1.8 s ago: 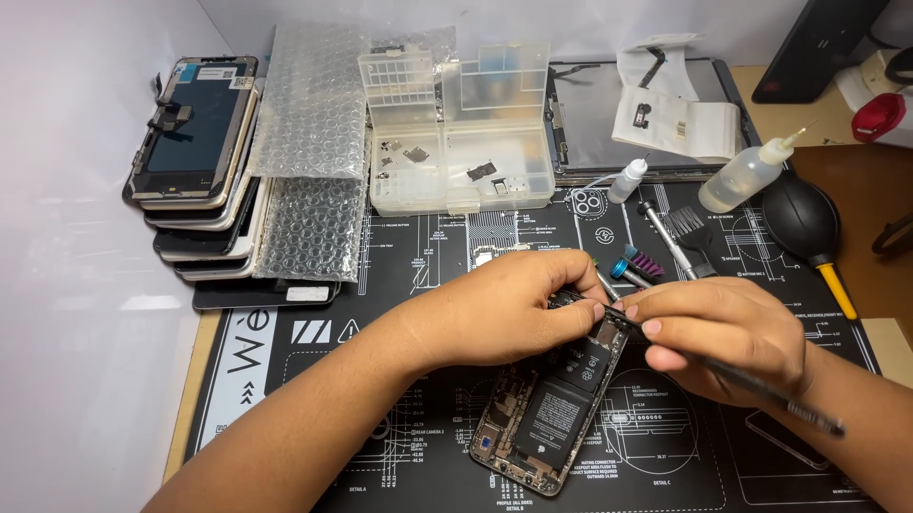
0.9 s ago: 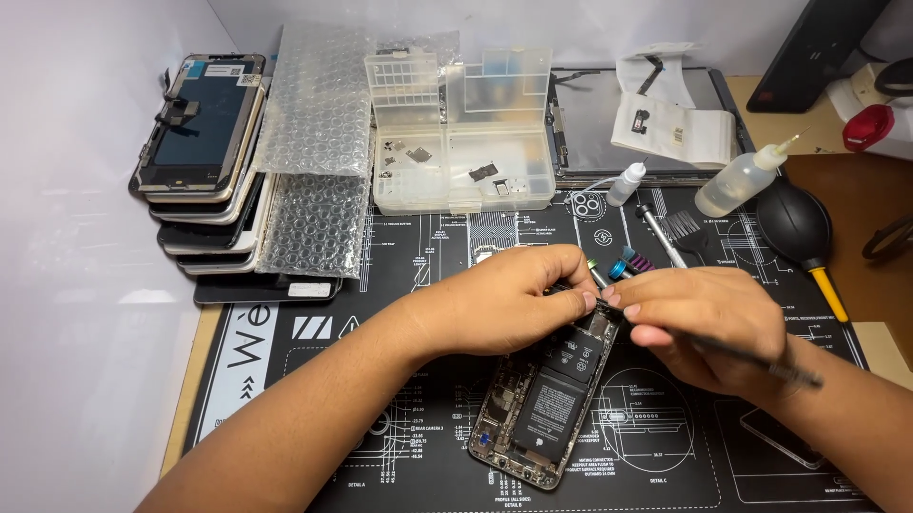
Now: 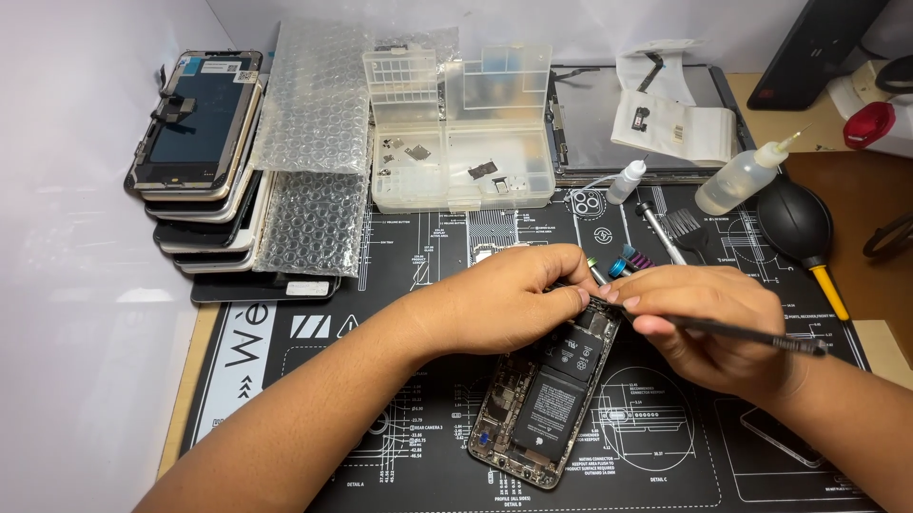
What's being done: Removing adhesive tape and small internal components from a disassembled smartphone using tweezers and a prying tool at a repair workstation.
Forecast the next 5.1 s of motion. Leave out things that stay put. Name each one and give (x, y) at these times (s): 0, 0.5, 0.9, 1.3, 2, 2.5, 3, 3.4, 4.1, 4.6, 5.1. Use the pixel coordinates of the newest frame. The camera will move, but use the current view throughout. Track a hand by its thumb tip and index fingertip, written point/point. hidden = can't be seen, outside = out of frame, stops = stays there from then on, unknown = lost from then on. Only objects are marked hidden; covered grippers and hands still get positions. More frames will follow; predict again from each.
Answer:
black tweezers: (713, 328) (716, 330) (715, 333) (701, 338) (695, 327) (659, 322) (679, 312) (684, 313) (681, 299) (681, 313) (692, 298)
left hand: (581, 295)/(585, 308) (582, 298)/(585, 310) (581, 306)/(581, 312) (578, 303)/(586, 311) (575, 302)/(581, 312) (564, 301)/(584, 314) (569, 294)/(579, 311) (573, 293)/(578, 309) (563, 292)/(575, 305) (561, 297)/(576, 311) (570, 300)/(574, 309)
right hand: (644, 322)/(631, 315) (651, 326)/(634, 313) (649, 327)/(637, 310) (636, 330)/(625, 308) (632, 325)/(626, 309) (603, 329)/(600, 312) (613, 320)/(600, 307) (615, 319)/(601, 306) (617, 307)/(601, 297) (627, 319)/(606, 300) (630, 305)/(614, 293)

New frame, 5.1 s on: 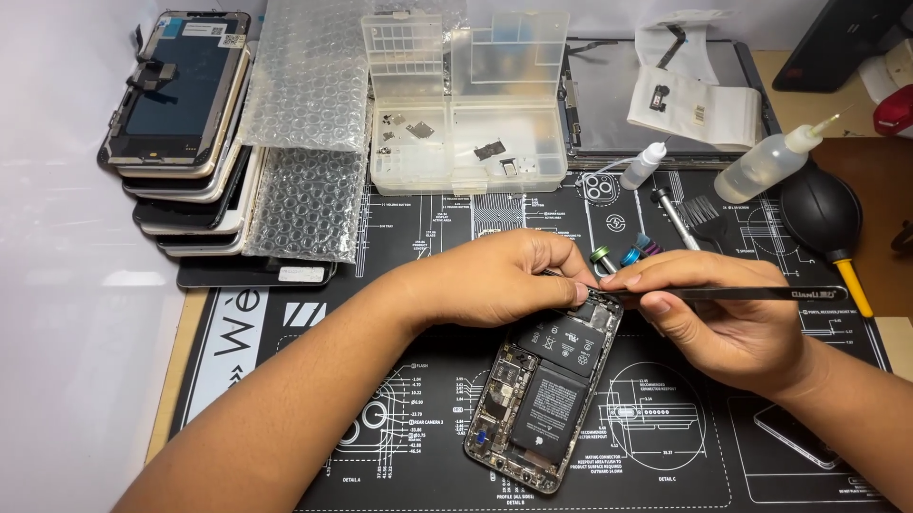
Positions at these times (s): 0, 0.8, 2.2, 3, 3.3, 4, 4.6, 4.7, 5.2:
black tweezers: (718, 294) (707, 270) (691, 339) (681, 335) (681, 336) (674, 327) (660, 312) (662, 306) (672, 291)
left hand: (583, 292)/(586, 301) (580, 296)/(573, 302) (570, 303)/(583, 304) (564, 302)/(582, 300) (564, 301)/(582, 299) (568, 296)/(581, 295) (563, 292)/(575, 291) stops
right hand: (648, 300)/(630, 285) (645, 286)/(627, 278) (617, 331)/(616, 311) (604, 329)/(604, 309) (605, 330)/(600, 310) (653, 321)/(607, 296) (667, 317)/(631, 311) (665, 315)/(633, 305) (677, 307)/(656, 282)

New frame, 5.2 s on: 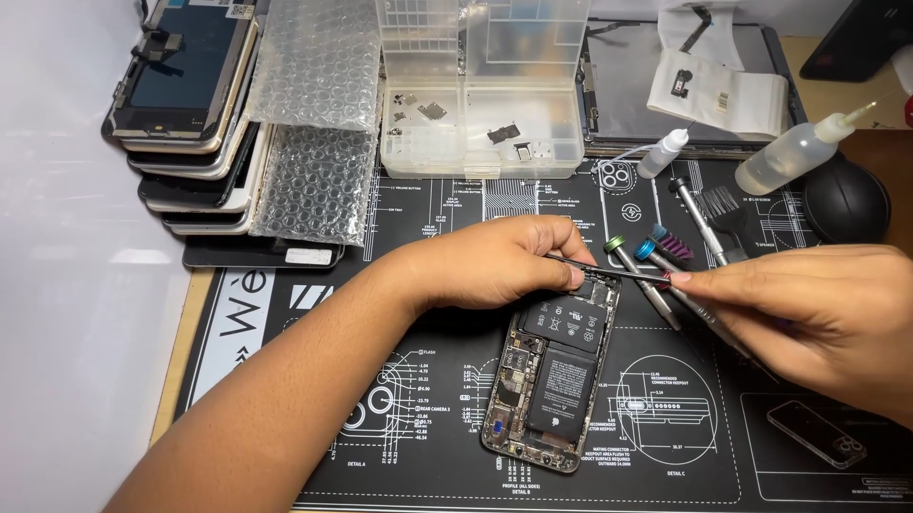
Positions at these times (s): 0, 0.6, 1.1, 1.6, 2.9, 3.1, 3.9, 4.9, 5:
opened smartphone with exposed battery: (549, 365) (552, 366) (552, 366) (553, 366) (602, 359) (603, 359) (602, 365) stops
black tweezers: (693, 286) (691, 281) (683, 289) (685, 289) (722, 281) (724, 280) (737, 294) (728, 296) (727, 294)
left hand: (577, 278)/(588, 280) (559, 265)/(598, 280) (558, 267)/(596, 283) (558, 274)/(598, 284) (591, 287)/(629, 283) (598, 309)/(594, 300) (620, 333)/(641, 317) (636, 354)/(648, 319) (641, 358)/(654, 314)
right hand: (697, 303)/(677, 276) (695, 304)/(650, 268) (689, 317)/(641, 274) (692, 299)/(645, 265) (682, 280)/(671, 285) (684, 278)/(672, 288) (694, 287)/(671, 279) (684, 292)/(658, 278) (683, 290)/(661, 276)

